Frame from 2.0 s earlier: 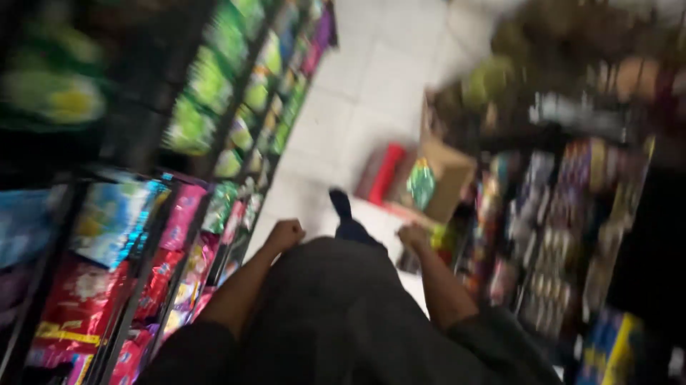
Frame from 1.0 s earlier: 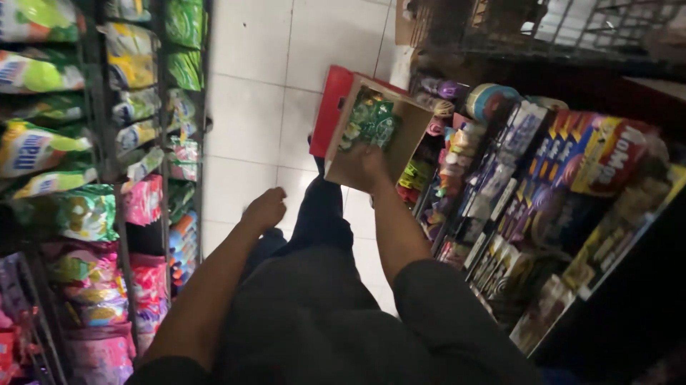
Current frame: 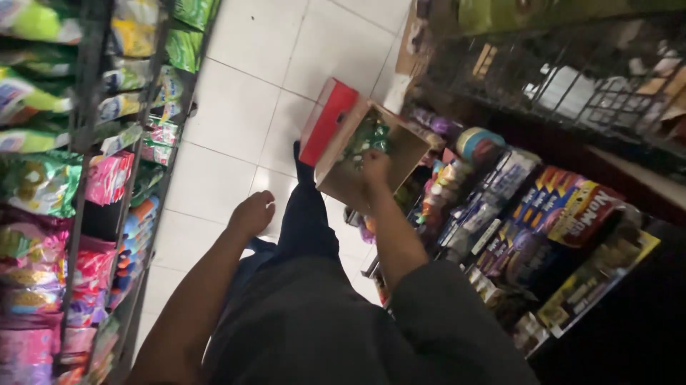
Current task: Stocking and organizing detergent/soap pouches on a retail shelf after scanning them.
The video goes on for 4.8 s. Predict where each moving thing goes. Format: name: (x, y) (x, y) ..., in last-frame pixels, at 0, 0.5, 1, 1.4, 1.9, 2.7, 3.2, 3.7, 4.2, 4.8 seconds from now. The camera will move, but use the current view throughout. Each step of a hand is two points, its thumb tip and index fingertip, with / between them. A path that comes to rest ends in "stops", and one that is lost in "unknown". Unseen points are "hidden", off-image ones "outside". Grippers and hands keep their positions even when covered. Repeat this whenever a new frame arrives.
green Sunlight soap pouch: (374, 142) (296, 174) (85, 315) outside outside outside outside outside outside outside
left hand: (273, 205)/(271, 199) (281, 197)/(305, 199) (113, 321)/(120, 295) outside outside/(39, 375) outside outside outside outside outside
right hand: (366, 153)/(364, 154) (326, 177)/(325, 181) (98, 316)/(107, 325) outside outside outside outside outside outside outside

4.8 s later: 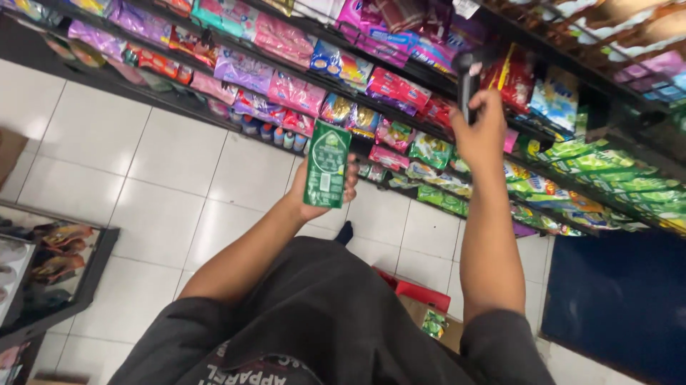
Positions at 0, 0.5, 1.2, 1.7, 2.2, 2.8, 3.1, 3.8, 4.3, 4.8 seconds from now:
green Sunlight soap pouch: (327, 165) (335, 133) (395, 193) (467, 212) (615, 189) (637, 152) (645, 160) (652, 165) (673, 212) hidden
black handheld barcode scanner: (467, 84) (455, 26) (389, 52) stops
left hand: (324, 147)/(351, 156) (330, 142)/(321, 127) (393, 216)/(407, 184) (483, 236)/(493, 226) (661, 211)/(653, 195) (653, 169)/(656, 147) (661, 177)/(665, 160) (666, 180)/(663, 160) (440, 262)/(446, 273) (328, 249)/(326, 232)
right hand: (453, 110)/(475, 105) (443, 24)/(461, 9) (408, 218)/(413, 213) (502, 244)/(505, 245) (683, 261)/outside (667, 277)/(674, 274) (660, 276)/(663, 272) (628, 285)/(629, 281) (453, 324)/(454, 317) (379, 371)/(374, 369)

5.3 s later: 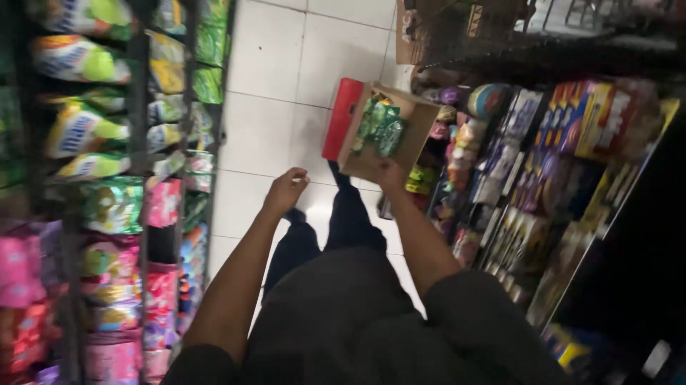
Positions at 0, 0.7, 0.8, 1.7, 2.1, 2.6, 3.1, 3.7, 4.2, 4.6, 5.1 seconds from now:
green Sunlight soap pouch: hidden (369, 124) (372, 123) (284, 189) (186, 321) outside outside outside outside outside outside
left hand: (308, 178)/(304, 171) (318, 199)/(316, 195) (317, 198)/(315, 194) (274, 215)/(285, 205) (203, 342)/(199, 315) outside/(168, 384) outside outside outside outside outside
right hand: (381, 167)/(380, 162) (365, 141)/(370, 142) (366, 139)/(372, 140) (299, 200)/(295, 190) (203, 310)/(208, 305) outside outside outside outside outside outside

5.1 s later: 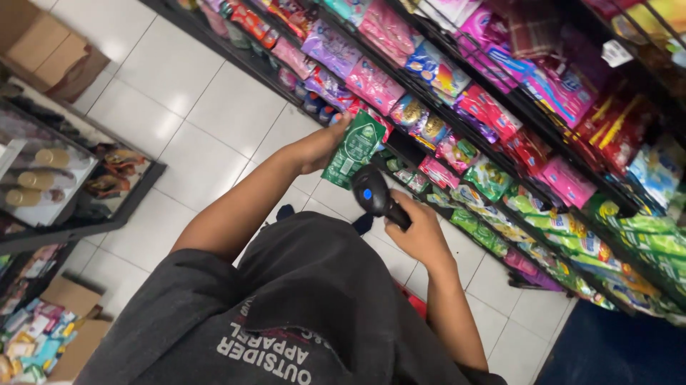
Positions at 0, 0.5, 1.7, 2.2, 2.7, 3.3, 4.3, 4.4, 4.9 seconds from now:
green Sunlight soap pouch: (355, 149) (350, 138) (450, 230) (677, 290) outside outside hidden hidden hidden
black handheld barcode scanner: (377, 196) (519, 106) (516, 75) (516, 75) (516, 75) (516, 75) hidden hidden hidden
left hand: (351, 116)/(373, 135) (342, 121)/(371, 136) (426, 246)/(448, 226) (654, 303)/(656, 283) outside outside unknown
right hand: (391, 225)/(390, 193) (494, 132)/(513, 137) (440, 249)/(446, 242) (618, 360)/(615, 347) outside/(646, 379) (646, 381)/(636, 367) (621, 374)/(625, 371) (597, 371)/(602, 368) (400, 377)/(395, 381)

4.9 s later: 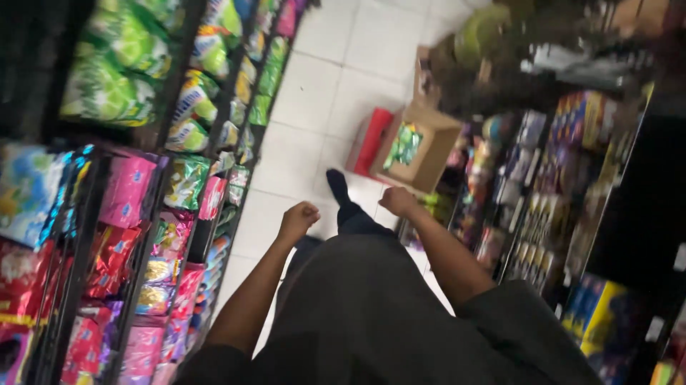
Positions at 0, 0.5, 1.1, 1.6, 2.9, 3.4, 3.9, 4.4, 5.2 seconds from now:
green Sunlight soap pouch: hidden hidden (373, 145) (394, 157) (272, 352) outside outside outside outside
left hand: (319, 217)/(317, 213) (305, 217)/(303, 217) (348, 193)/(345, 192) (332, 206)/(328, 206) (271, 361)/(247, 362) outside outside outside outside
right hand: (379, 202)/(386, 202) (392, 177)/(394, 176) (375, 157)/(375, 156) (393, 161)/(394, 159) (287, 339)/(276, 327) (276, 373)/(260, 375) outside outside outside

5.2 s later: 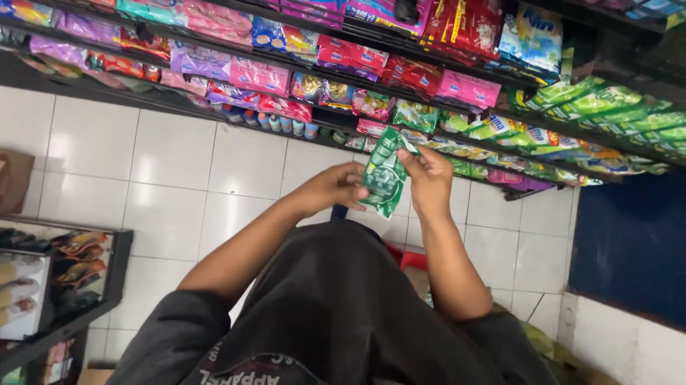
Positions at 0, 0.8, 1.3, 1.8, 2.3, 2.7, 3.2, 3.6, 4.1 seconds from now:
green Sunlight soap pouch: (387, 172) (380, 163) (368, 158) (341, 165) (333, 146) (292, 133) (275, 99) (272, 93) (272, 90)
black handheld barcode scanner: (406, 10) (406, 10) (406, 10) (406, 10) (404, 2) outside (399, 106) (302, 153) (298, 144)
left hand: (370, 199)/(377, 180) (393, 173)/(378, 154) (330, 139)/(351, 162) (335, 137)/(357, 148) (330, 129)/(347, 129) (289, 129)/(306, 125) (290, 135)/(274, 91) (286, 144)/(263, 76) (281, 141)/(265, 75)
right hand: (400, 152)/(399, 147) (398, 146)/(395, 145) (388, 156)/(383, 149) (362, 121)/(357, 105) (390, 19)/outside (395, 34)/outside (378, 152)/(390, 113) (337, 175)/(331, 144) (332, 166)/(326, 132)

